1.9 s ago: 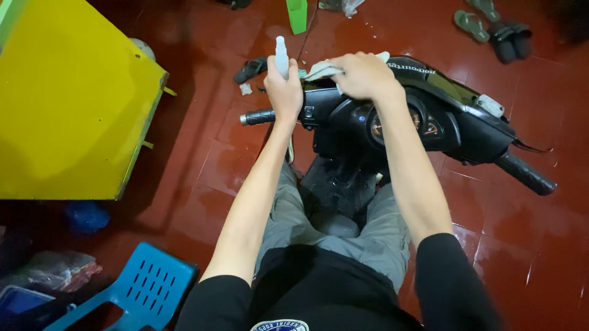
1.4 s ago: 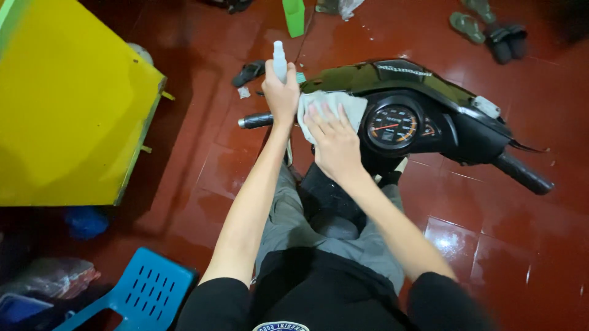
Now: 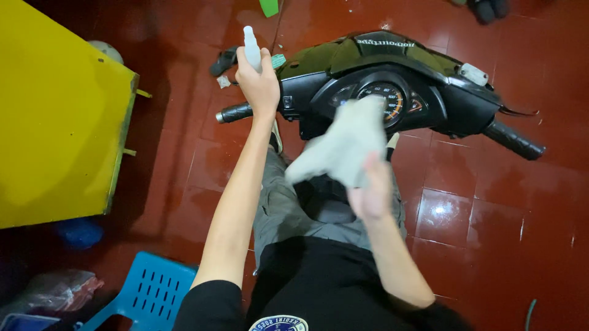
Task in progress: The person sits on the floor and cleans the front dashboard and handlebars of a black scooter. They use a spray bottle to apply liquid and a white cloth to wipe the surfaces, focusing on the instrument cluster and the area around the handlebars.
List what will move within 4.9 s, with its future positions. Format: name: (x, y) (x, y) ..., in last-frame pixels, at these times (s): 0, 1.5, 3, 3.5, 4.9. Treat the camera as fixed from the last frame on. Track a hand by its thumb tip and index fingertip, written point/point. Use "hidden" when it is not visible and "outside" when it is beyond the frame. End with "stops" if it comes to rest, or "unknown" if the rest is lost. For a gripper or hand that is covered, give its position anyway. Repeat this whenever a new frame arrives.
small white spray bottle: (252, 52) (254, 49) (349, 66) (353, 67) (360, 72)
white cloth: (345, 145) (307, 132) (413, 119) (381, 143) (395, 117)
black scooter handlebar with dashboard: (381, 95) (378, 98) (411, 84) (412, 83) (407, 87)
left hand: (264, 50)/(261, 54) (266, 51)/(263, 52) (373, 58)/(373, 48) (374, 54)/(363, 56) (376, 64)/(371, 57)
right hand: (370, 155)/(357, 142) (329, 122)/(318, 114) (373, 144)/(387, 121) (399, 139)/(389, 135) (370, 128)/(366, 130)

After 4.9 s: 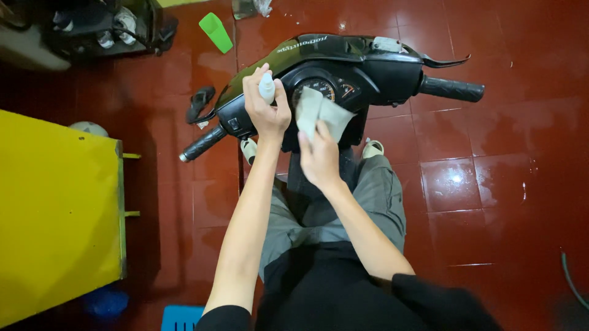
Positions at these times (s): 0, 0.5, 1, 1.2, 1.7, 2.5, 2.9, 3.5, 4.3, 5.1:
small white spray bottle: (267, 88) (266, 88) (266, 90) (298, 67) (312, 70) (311, 72) (309, 68) (315, 67) (318, 70) (322, 69)
white cloth: (321, 115) (359, 67) (330, 153) (379, 139) (359, 103) (353, 109) (338, 126) (433, 101) (397, 106) (335, 140)
left hand: (277, 78)/(272, 72) (275, 77)/(269, 72) (280, 78)/(276, 76) (313, 62)/(313, 59) (329, 68)/(326, 66) (326, 72)/(325, 61) (323, 72)/(326, 50) (330, 66)/(330, 46) (332, 71)/(330, 50) (336, 68)/(329, 49)
right hand: (301, 132)/(301, 134) (345, 96)/(349, 89) (338, 143)/(330, 147) (390, 137)/(383, 133) (343, 120)/(345, 125) (337, 126)/(337, 117) (354, 126)/(345, 121) (417, 110)/(412, 104) (402, 97)/(411, 86) (348, 134)/(344, 129)

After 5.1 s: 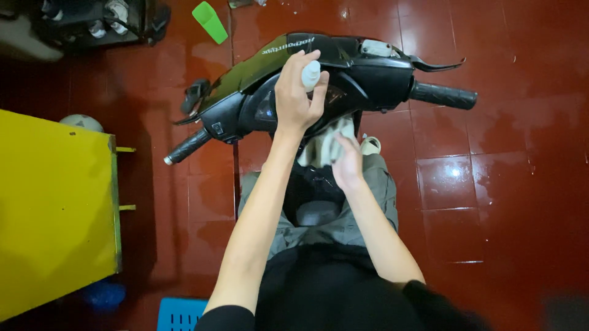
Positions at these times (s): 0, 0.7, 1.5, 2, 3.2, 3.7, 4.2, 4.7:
small white spray bottle: (310, 76) (311, 81) (310, 83) (311, 80) (304, 181) (286, 184) (281, 99) (281, 104)
white cloth: (328, 144) (372, 114) (344, 127) (330, 146) (332, 171) (296, 169) (268, 167) (251, 163)
black scooter handlebar with dashboard: (304, 90) (301, 90) (303, 91) (303, 89) (304, 99) (304, 99) (299, 101) (294, 106)
left hand: (325, 76)/(317, 56) (327, 76)/(316, 68) (328, 76)/(316, 72) (326, 74)/(318, 64) (324, 186)/(328, 184) (305, 198)/(305, 200) (258, 173)/(253, 158) (233, 164)/(233, 156)
right hand: (341, 139)/(337, 133) (356, 124)/(348, 129) (332, 132)/(326, 135) (339, 147)/(340, 138) (348, 165)/(344, 167) (280, 191)/(275, 180) (271, 100)/(267, 98) (270, 105)/(268, 105)

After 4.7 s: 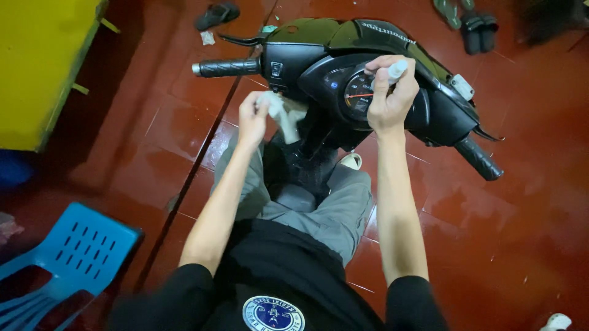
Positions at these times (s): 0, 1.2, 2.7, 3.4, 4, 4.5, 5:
white cloth: (283, 114) (305, 124) (314, 132) (271, 80) (303, 137) (314, 32) (331, 25)
left hand: (266, 105)/(269, 98) (277, 109)/(301, 100) (291, 120)/(316, 112) (292, 117)/(287, 90) (296, 143)/(303, 138) (333, 26)/(322, 32) (347, 26)/(336, 32)

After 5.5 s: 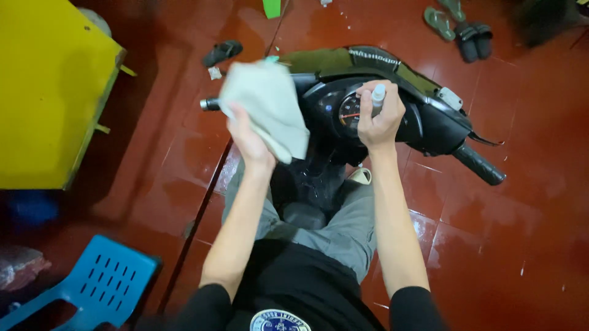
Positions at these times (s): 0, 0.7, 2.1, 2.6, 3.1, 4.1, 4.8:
white cloth: (267, 106) (309, 46) (305, 154) (287, 58) (308, 144) (317, 131) (329, 138)
black scooter handlebar with dashboard: (359, 105) (361, 104) (366, 98) (368, 97) stops
left hand: (239, 97)/(250, 95) (315, 44)/(308, 50) (281, 134)/(291, 134) (278, 87)/(291, 79) (288, 118)/(302, 116) (304, 103)/(318, 102) (325, 119)/(329, 123)
right hand: (366, 91)/(361, 95) (369, 91)/(371, 90) (373, 86)/(371, 90) (373, 86)/(372, 91) (375, 84)/(374, 89) stops

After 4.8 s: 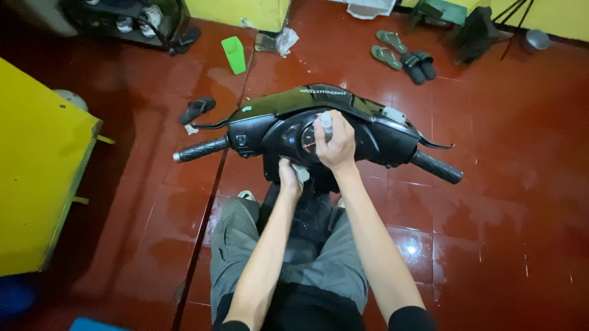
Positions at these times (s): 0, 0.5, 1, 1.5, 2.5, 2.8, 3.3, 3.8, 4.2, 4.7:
small white spray bottle: (326, 126) (326, 128) (326, 130) (326, 127) (324, 130) (325, 128) (326, 130) (339, 195) (311, 220) (289, 220)
white cloth: (300, 172) (298, 178) (297, 181) (282, 167) (270, 173) (279, 179) (290, 183) (292, 207) (319, 212) (301, 217)
black scooter handlebar with dashboard: (318, 130) (317, 130) (319, 133) (321, 130) (318, 134) (318, 131) (322, 137) (329, 156) stops
left hand: (293, 155)/(297, 158) (287, 160)/(293, 164) (286, 157)/(292, 159) (262, 152)/(278, 144) (250, 155)/(266, 147) (257, 168)/(276, 164) (266, 169)/(284, 162) (293, 199)/(271, 178) (323, 222)/(326, 217) (304, 212)/(298, 232)
right hand: (316, 120)/(320, 122) (315, 122)/(318, 122) (316, 124)/(321, 122) (317, 122)/(321, 120) (315, 124)/(320, 121) (315, 124)/(319, 121) (316, 125)/(322, 123) (329, 183)/(332, 175) (302, 223)/(314, 219) (313, 226)/(315, 215)

